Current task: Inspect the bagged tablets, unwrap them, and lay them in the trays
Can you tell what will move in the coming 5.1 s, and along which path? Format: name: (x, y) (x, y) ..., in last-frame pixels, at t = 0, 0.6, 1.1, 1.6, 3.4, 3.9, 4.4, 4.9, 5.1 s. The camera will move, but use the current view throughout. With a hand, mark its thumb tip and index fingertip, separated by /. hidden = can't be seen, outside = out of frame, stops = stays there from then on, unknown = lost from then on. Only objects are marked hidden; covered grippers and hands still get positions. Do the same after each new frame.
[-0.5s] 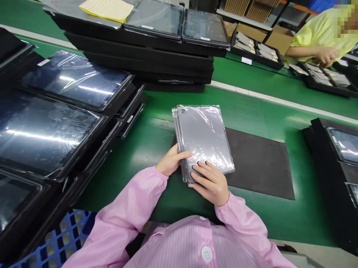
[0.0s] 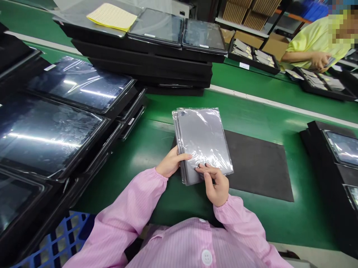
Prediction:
grey tablet in clear wrap: (205, 143) (207, 149) (306, 159) (271, 165) (269, 162) stops
grey tablet in clear wrap: hidden hidden (199, 150) (193, 146) (206, 150) (207, 153) stops
left hand: (194, 156)/(191, 146) (195, 157)/(190, 151) (196, 154)/(189, 149) (190, 154)/(186, 146) (193, 167)/(195, 158) (193, 169)/(196, 161) (193, 170)/(193, 160) (192, 166)/(195, 158) (193, 166)/(194, 158)
right hand: (205, 173)/(199, 174) (227, 155)/(223, 157) (315, 178)/(314, 174) (249, 173)/(248, 161) (171, 217)/(180, 217) (177, 222)/(177, 218) (172, 221)/(178, 217) (200, 139)/(195, 127) (187, 136)/(185, 121)

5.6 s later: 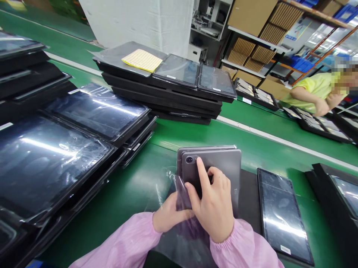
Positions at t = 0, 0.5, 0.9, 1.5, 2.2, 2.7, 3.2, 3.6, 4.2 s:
grey tablet in clear wrap: (210, 194) (212, 198) (211, 200) (207, 201) (208, 202) (209, 202) (210, 201) (209, 201) (204, 197)
left hand: (200, 214)/(196, 199) (197, 217)/(200, 197) (195, 219)/(195, 201) (195, 216)/(197, 206) (198, 217)/(203, 207) (197, 217)/(200, 206) (198, 217)/(202, 207) (198, 217)/(202, 206) (198, 214)/(199, 203)
right hand: (191, 182)/(197, 160) (203, 172)/(214, 147) (206, 165)/(221, 150) (194, 157)/(206, 152) (203, 158)/(206, 152) (204, 159)/(207, 153) (204, 160)/(207, 153) (204, 160)/(207, 153) (205, 154)/(207, 149)

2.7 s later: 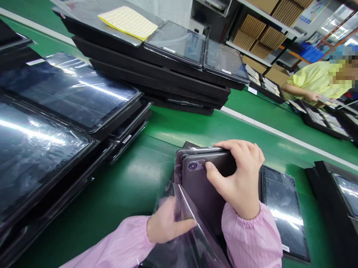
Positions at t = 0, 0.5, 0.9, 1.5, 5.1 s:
grey tablet in clear wrap: (209, 197) (209, 197) (209, 197) (207, 196) (255, 211)

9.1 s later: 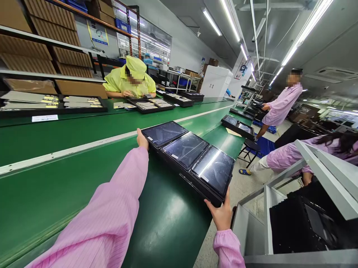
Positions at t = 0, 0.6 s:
left hand: (137, 126)/(146, 130) (127, 145)/(131, 147)

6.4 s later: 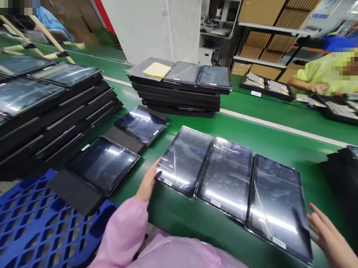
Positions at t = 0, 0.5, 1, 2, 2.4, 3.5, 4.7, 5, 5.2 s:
dark-screened tablet in clear wrap: (185, 160) (181, 155) (176, 165) (181, 168) (176, 167) (177, 166) (175, 161) stops
dark-screened tablet in clear wrap: (227, 179) (223, 167) (222, 170) stops
dark-screened tablet in clear wrap: (278, 205) (270, 184) (267, 193) stops
black foam tray: (221, 208) (220, 198) (214, 210) stops
clear plastic film: (185, 160) (181, 155) (178, 167) (185, 197) (187, 199) (177, 160) stops
clear plastic film: (227, 179) (223, 167) (222, 170) stops
right hand: (305, 208)/(301, 199) (275, 190)/(279, 189) (231, 152)/(233, 143) (204, 176)/(213, 176) (203, 178)/(211, 178) (194, 136)/(190, 131) (229, 129)/(225, 124) (237, 145)/(234, 144) (237, 150)/(234, 151)

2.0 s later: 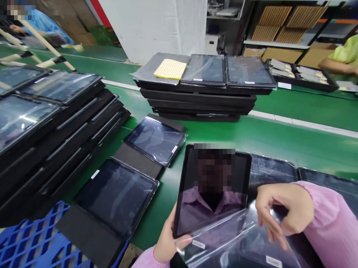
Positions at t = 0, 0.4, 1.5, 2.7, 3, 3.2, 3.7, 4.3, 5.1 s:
clear plastic film: (229, 242) (233, 246) (211, 189) (210, 193) stops
clear plastic film: (271, 186) (271, 186) (271, 186) (271, 186) (271, 186) (269, 201) outside outside (315, 254)
left hand: (188, 235)/(183, 200) (188, 232)/(182, 200) (188, 220)/(180, 192) (188, 213)/(187, 188) (237, 229)/(241, 204) (237, 219)/(237, 194) (226, 188)/(226, 170) (231, 195)/(231, 175) (237, 232)/(242, 206)
right hand: (277, 240)/(279, 228) (277, 246)/(276, 231) (231, 157)/(229, 153) (274, 141)/(266, 135) (284, 162)/(280, 161) (287, 170)/(283, 171) outside outside outside

